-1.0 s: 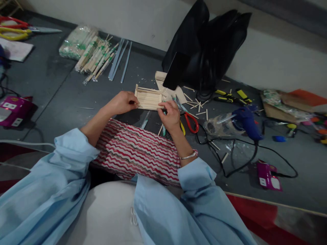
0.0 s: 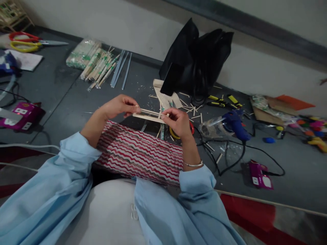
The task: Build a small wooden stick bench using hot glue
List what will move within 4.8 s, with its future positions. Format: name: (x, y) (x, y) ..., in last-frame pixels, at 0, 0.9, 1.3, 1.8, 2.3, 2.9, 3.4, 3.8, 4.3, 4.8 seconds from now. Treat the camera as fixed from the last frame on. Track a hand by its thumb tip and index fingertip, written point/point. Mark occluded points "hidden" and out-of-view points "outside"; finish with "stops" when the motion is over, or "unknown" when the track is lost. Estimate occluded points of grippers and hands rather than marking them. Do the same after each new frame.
small wooden stick bench frame: (149, 115) (150, 125) (150, 125) (150, 125) (150, 125) (149, 117) (150, 115) (148, 116) stops
thin wooden stick: hidden (152, 110) (156, 113) (136, 100) (137, 108) (134, 102) stops
blue hot glue gun: (236, 125) (236, 125) (236, 125) (235, 124) (235, 122) (195, 100) (184, 107) (178, 111) (175, 112) (175, 112)
left hand: (142, 112)/(138, 112) (137, 122)/(138, 121) (153, 111)/(156, 111) (141, 105)/(140, 101) (141, 111)/(140, 112) (139, 107)/(136, 108) (138, 108)/(138, 107) stops
right hand: (161, 116)/(161, 116) (165, 112)/(165, 114) (160, 115)/(162, 113) (227, 132)/(241, 120) (231, 129)/(234, 124) (193, 109)/(187, 111) (174, 113)/(176, 111) (169, 116)/(170, 114) (166, 118)/(167, 115) (168, 117)/(167, 115)

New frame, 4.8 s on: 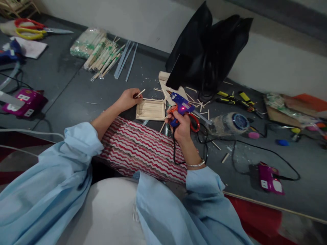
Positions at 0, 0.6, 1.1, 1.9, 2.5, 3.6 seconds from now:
small wooden stick bench frame: (151, 110) (151, 107) (162, 108) (164, 110) (151, 110) (154, 111)
thin wooden stick: (139, 94) (136, 89) (138, 95) (138, 95) (138, 95) (148, 100)
blue hot glue gun: (181, 105) (188, 105) (186, 105) (193, 104) (192, 104) (179, 114)
left hand: (140, 100)/(141, 99) (146, 96)/(142, 93) (152, 101)/(146, 100) (154, 102)/(153, 100) (139, 103)/(139, 97) (156, 100)/(156, 101)
right hand: (173, 111)/(172, 109) (177, 110)/(180, 106) (174, 111)/(178, 110) (179, 109)/(184, 106) (181, 108)/(181, 107) (173, 119)/(167, 120)

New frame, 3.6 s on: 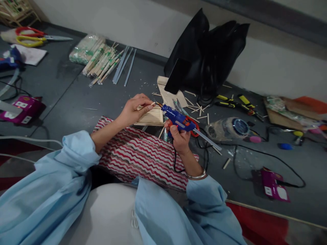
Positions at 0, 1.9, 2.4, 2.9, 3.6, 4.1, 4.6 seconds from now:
thin wooden stick: (146, 105) (146, 106) (145, 106) (144, 104) (160, 108) (159, 99) (160, 99)
blue hot glue gun: (177, 119) hidden hidden (179, 118) (186, 114) (190, 115) (191, 116)
left hand: (154, 106)/(154, 106) (154, 107)/(154, 106) (154, 107)/(153, 106) (152, 103)/(153, 103) (153, 108)/(149, 106) (150, 105)/(144, 103) (151, 106)/(145, 103)

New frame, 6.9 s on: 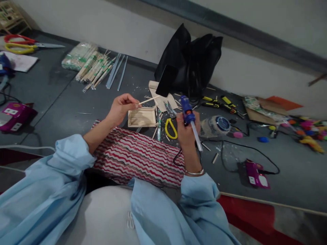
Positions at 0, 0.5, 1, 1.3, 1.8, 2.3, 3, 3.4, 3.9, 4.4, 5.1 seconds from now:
small wooden stick bench frame: (143, 118) (143, 118) (143, 118) (143, 118) (141, 117) (141, 114) (140, 126) stops
thin wooden stick: (148, 100) (141, 109) (142, 112) (143, 116) hidden hidden hidden hidden hidden hidden hidden
blue hot glue gun: (187, 111) (225, 116) (223, 123) stops
left hand: (140, 106)/(135, 104) (140, 110)/(139, 110) (142, 114)/(143, 115) (143, 116)/(144, 117) (127, 128)/(129, 122) (135, 114)/(133, 115) (139, 114)/(138, 119) stops
right hand: (178, 113)/(184, 113) (213, 121)/(227, 118) (184, 114)/(188, 109) (151, 119)/(150, 114) (154, 120)/(152, 118) (158, 118)/(153, 111) (152, 126)/(150, 125) (152, 127)/(150, 127) stops

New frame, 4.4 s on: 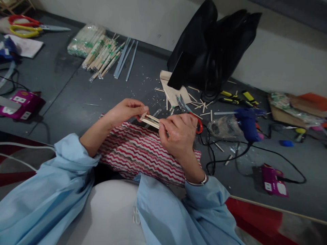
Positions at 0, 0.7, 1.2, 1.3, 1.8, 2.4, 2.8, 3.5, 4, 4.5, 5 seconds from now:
small wooden stick bench frame: (152, 120) (152, 121) (152, 121) (152, 121) (153, 122) (161, 124) (163, 123) stops
left hand: (151, 109)/(147, 116) (152, 108)/(146, 116) (149, 115)/(148, 116) (149, 115)/(148, 116) (151, 118)/(147, 119) (151, 118)/(147, 118) (152, 116)/(148, 118) stops
right hand: (161, 122)/(159, 123) (160, 122)/(159, 124) (161, 123)/(158, 124) (161, 123)/(158, 124) (160, 123)/(158, 124) (181, 122)/(182, 110) (177, 133)/(175, 122) (173, 128)/(172, 129) (175, 131)/(175, 123) (175, 131)/(178, 128) (175, 129)/(179, 127)

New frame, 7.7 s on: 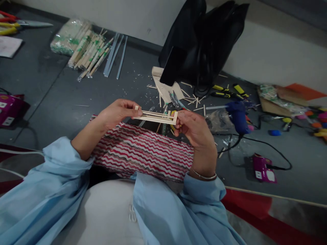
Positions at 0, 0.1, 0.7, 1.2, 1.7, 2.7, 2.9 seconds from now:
right hand: (174, 114)/(173, 119) (172, 116)/(171, 119) (168, 118)/(170, 118) (171, 117)/(173, 119) (168, 116)/(171, 118) (180, 108)/(176, 117) (180, 107)/(177, 115)

